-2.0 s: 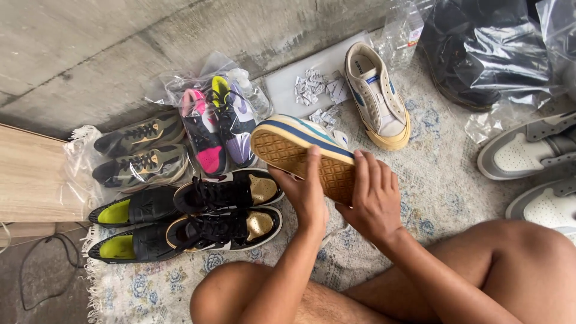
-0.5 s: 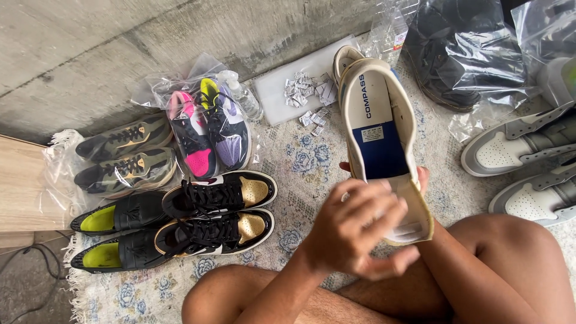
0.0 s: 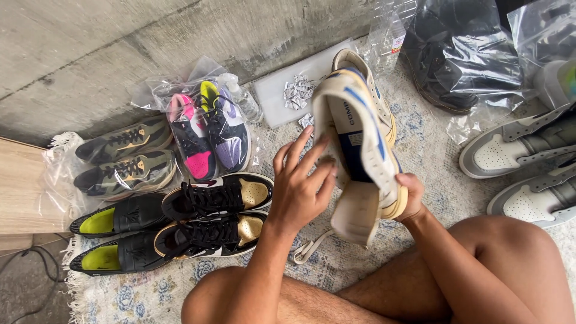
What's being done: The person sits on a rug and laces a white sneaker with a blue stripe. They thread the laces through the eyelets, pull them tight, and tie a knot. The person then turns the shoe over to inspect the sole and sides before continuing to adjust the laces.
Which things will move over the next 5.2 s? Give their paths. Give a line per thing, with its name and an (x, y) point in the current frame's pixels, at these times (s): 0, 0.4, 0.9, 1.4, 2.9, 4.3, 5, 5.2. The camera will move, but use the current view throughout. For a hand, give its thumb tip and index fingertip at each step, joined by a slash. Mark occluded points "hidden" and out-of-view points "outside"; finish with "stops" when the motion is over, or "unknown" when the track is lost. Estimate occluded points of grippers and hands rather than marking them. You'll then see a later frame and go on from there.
white sneaker with blue stripe: (362, 153) (340, 147) (330, 156) (328, 160) (333, 152) (345, 157) (314, 156) (322, 164)
off-white flat shoelace: (311, 248) (332, 235) (326, 236) (323, 236) (333, 231) (327, 235) (334, 228) (329, 222)
left hand: (332, 166)/(335, 161) (294, 161)/(334, 144) (332, 173)/(322, 158) (339, 182)/(328, 175) (349, 185)/(341, 171) (332, 159)/(285, 132) (303, 166)/(291, 140) (306, 169)/(300, 145)
right hand: (394, 193)/(367, 167) (360, 194)/(363, 153) (357, 204)/(354, 157) (357, 197)/(350, 160) (365, 178)/(351, 170) (383, 166)/(358, 174) (344, 211)/(320, 237) (331, 230)/(329, 250)

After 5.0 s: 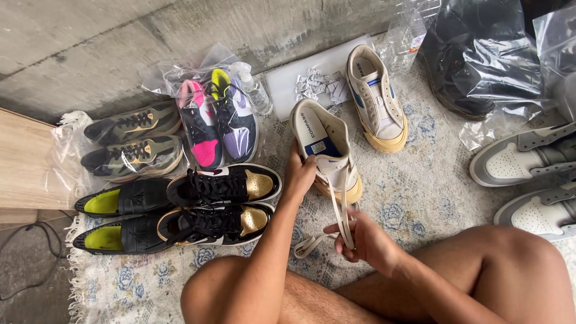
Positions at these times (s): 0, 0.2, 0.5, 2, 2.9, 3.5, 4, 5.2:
white sneaker with blue stripe: (326, 151) (332, 161) (336, 173) (338, 177) (331, 180) (335, 174) (336, 175) (344, 173)
off-white flat shoelace: (342, 223) (339, 217) (348, 230) (360, 202) (318, 103) (322, 141) (334, 146) (334, 146)
left hand: (313, 160)/(303, 133) (316, 164)/(311, 139) (319, 163)/(310, 156) (332, 163)/(334, 149) (324, 147)/(323, 132) (328, 172)/(320, 151) (325, 169)/(317, 162) (335, 204)/(329, 200)
right hand: (353, 208)/(326, 232) (340, 226)/(335, 246) (350, 248)/(362, 256) (374, 202)/(384, 227) (307, 57)/(302, 67) (324, 148)/(320, 144) (361, 168)/(355, 157) (369, 197)/(370, 200)

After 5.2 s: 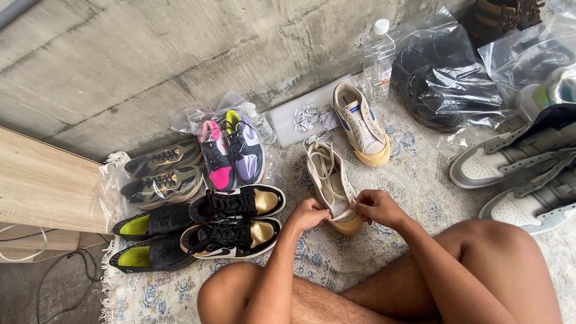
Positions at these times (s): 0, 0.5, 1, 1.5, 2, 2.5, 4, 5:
off-white flat shoelace: (324, 167) (324, 167) (324, 167) (324, 167) (353, 201) (354, 199) (360, 202) (358, 209)
left hand: (327, 216)/(322, 214) (324, 202)/(312, 192) (319, 201)/(305, 182) (344, 198)/(344, 195) (348, 201)/(347, 196) (350, 200)/(345, 194) (348, 196)/(344, 191) (344, 198)/(339, 200)
right hand: (357, 207)/(358, 210) (343, 197)/(346, 170) (354, 193)/(348, 191) (353, 203)/(361, 193) (356, 206)/(360, 206) (358, 202)/(360, 206) (370, 204)/(369, 207) (360, 203)/(362, 203)

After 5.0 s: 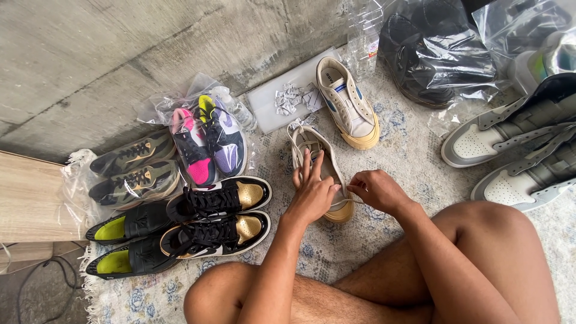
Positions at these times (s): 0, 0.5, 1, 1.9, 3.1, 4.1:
off-white flat shoelace: (351, 197) (319, 182) (340, 199) (305, 176) (228, 198) (312, 173)
left hand: (336, 186)/(331, 188) (307, 182)/(307, 184) (332, 189)/(330, 184) (267, 164)/(267, 163) (84, 200)/(102, 213) (283, 161)/(276, 152)
right hand: (353, 190)/(354, 190) (353, 191)/(354, 191) (354, 190)/(354, 190) (352, 190)/(352, 189) (341, 191)/(343, 173) (346, 182)/(343, 182)

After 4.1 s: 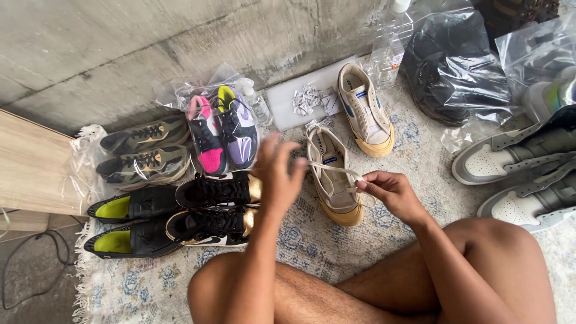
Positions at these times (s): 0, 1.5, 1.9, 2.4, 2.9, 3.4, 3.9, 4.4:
off-white flat shoelace: (340, 170) (340, 170) (343, 177) (326, 176) (303, 178) (322, 169) (339, 168) (361, 195)
left hand: (301, 158)/(296, 147) (288, 218)/(275, 210) (352, 172)/(353, 182) (297, 150)/(305, 153) (233, 143)/(242, 142) (252, 142)/(259, 140) (297, 151)/(298, 146) (341, 184)/(348, 172)
right hand: (361, 185)/(358, 185) (357, 184)/(354, 183) (349, 195)/(347, 190) (346, 192)/(347, 189) (346, 207)/(349, 202) (396, 196)/(402, 202) (375, 189)/(373, 178) (371, 192)/(372, 181)

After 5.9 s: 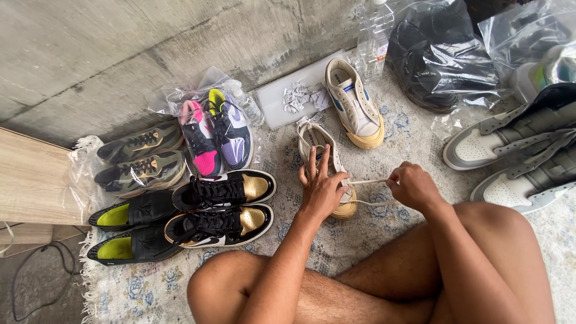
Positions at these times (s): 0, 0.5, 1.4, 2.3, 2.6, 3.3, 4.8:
white sneaker with blue stripe: (327, 170) (325, 171) (325, 173) (323, 170) (316, 166) (317, 173) (316, 176)
off-white flat shoelace: (365, 183) (349, 187) (308, 178) (328, 184) (350, 183) (339, 177) (329, 192)
left hand: (345, 188)/(345, 178) (331, 186)/(331, 178) (269, 166)/(270, 180) (279, 157)/(276, 153) (356, 190)/(352, 183) (330, 176)/(325, 185) (308, 208)/(310, 207)
right hand: (386, 187)/(389, 186) (347, 193)/(350, 174) (344, 193)/(348, 181) (359, 181)/(361, 194) (356, 176)/(354, 193) (358, 176)/(351, 189) (357, 173)/(348, 171)

